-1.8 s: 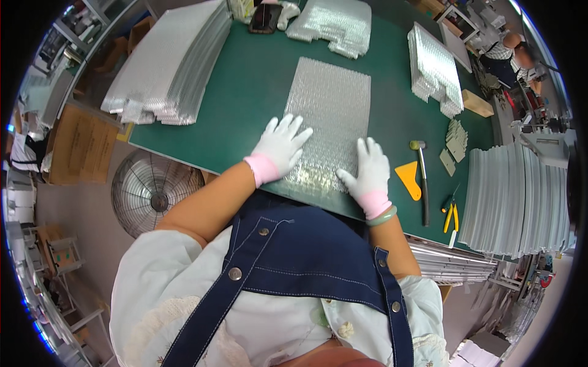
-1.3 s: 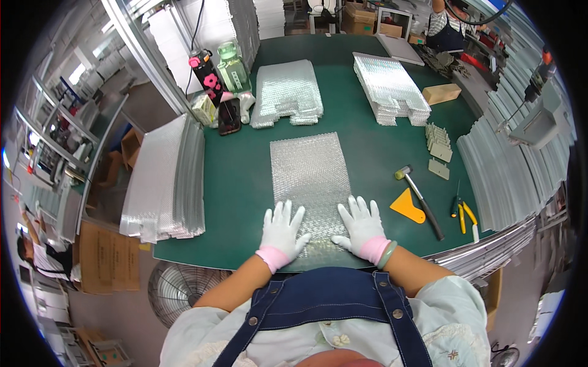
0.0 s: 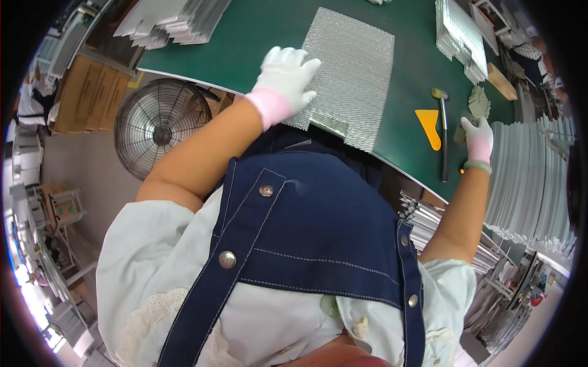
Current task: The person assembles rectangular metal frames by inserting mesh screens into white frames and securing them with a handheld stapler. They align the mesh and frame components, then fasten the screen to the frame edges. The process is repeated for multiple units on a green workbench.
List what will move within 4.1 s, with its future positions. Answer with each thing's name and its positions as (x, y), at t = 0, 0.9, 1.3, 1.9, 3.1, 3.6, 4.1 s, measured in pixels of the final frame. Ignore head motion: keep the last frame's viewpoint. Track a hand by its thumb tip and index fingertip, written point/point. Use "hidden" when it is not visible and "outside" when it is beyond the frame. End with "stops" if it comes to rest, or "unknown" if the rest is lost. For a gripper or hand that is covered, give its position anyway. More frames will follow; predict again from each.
notched silver mesh sheet: (345, 78) (334, 77) (334, 75) (334, 80) stops
gray-green plastic latch plate: (461, 136) (373, 130) (367, 139) (367, 168) (320, 137) stops
left hand: (309, 92)/(309, 66) (294, 107)/(273, 106) (297, 112)/(277, 110) (285, 112)/(257, 103) (301, 123)/(313, 125) (307, 134)/(309, 138) (307, 130)/(306, 136)
right hand: (460, 120)/(468, 119) (389, 133)/(384, 129) (380, 134)/(377, 122) (384, 164)/(372, 163) (333, 140)/(321, 137) (357, 136)/(340, 134) (352, 138)/(344, 138)

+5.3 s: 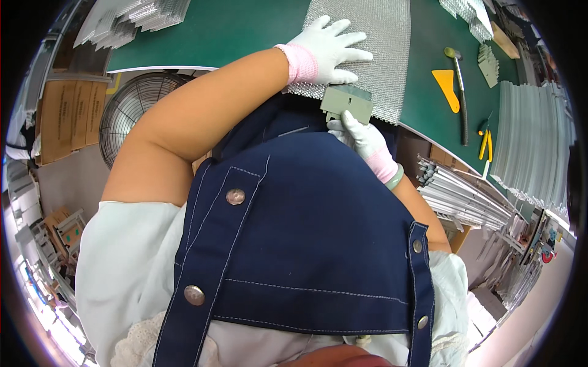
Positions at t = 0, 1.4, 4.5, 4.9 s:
notched silver mesh sheet: (360, 50) (361, 54) (359, 31) (359, 31)
gray-green plastic latch plate: (346, 106) (362, 130) (361, 117) (361, 117)
left hand: (351, 75)/(370, 54) (371, 111)/(383, 80) unknown
right hand: (348, 109)/(333, 117) (361, 125)/(354, 121) unknown

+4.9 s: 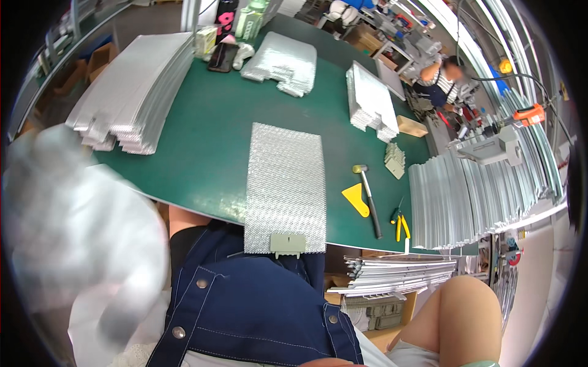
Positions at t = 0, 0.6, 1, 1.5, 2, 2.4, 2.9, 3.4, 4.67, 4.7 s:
right hand: (368, 328)/(412, 291) (409, 130)/(427, 110) (434, 65)/(450, 54) (295, 221)/(299, 194) stops

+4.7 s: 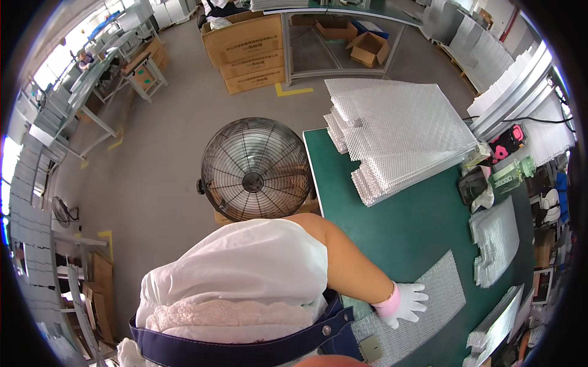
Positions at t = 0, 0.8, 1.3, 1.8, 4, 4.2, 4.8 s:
right hand: (445, 338)/(473, 317) (379, 342)/(404, 339) stops

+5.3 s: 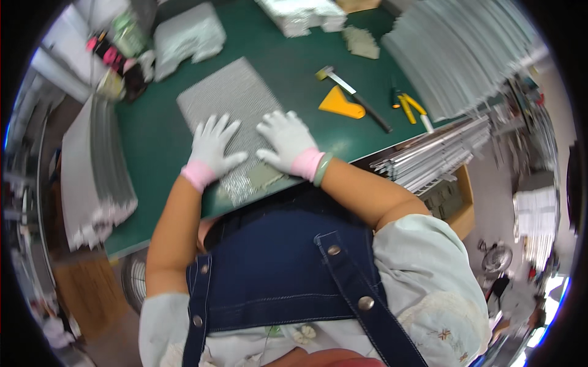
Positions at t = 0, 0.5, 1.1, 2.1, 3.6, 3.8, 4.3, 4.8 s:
white bendable metal frame: hidden hidden (419, 183) (416, 187) (319, 263) (310, 250) (289, 224) (296, 232)
left hand: (244, 156)/(239, 121) (261, 157)/(253, 127) (251, 159)/(247, 133) (230, 183)/(232, 157) (246, 188)/(250, 188) (254, 222)/(243, 205) (237, 207)/(232, 217) (241, 220)/(245, 217)
right hand: (262, 152)/(263, 126) (324, 213)/(320, 210) (401, 183)/(405, 189) (398, 184)/(398, 190) (396, 202)/(409, 165) (355, 168)/(353, 137) (303, 152)/(314, 134) (323, 183)/(327, 173)

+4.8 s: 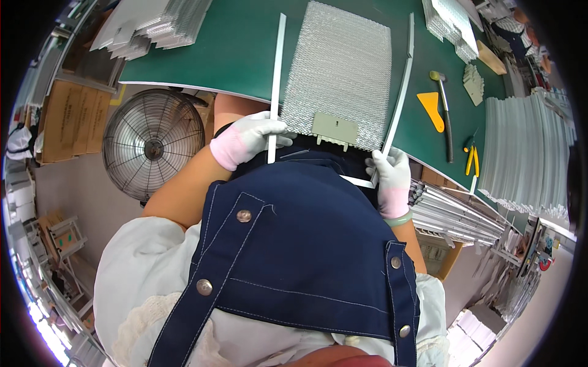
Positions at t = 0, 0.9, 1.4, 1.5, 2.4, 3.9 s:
left hand: (285, 122)/(288, 124) (287, 125)/(296, 119) (280, 121)/(291, 108) (280, 121)/(291, 109) (286, 114)/(292, 107) (282, 117)/(289, 123)
right hand: (376, 150)/(382, 146) (376, 150)/(373, 145) (370, 155)/(364, 142) (370, 154)/(364, 141) (369, 153)/(365, 141) (368, 147)/(364, 131)

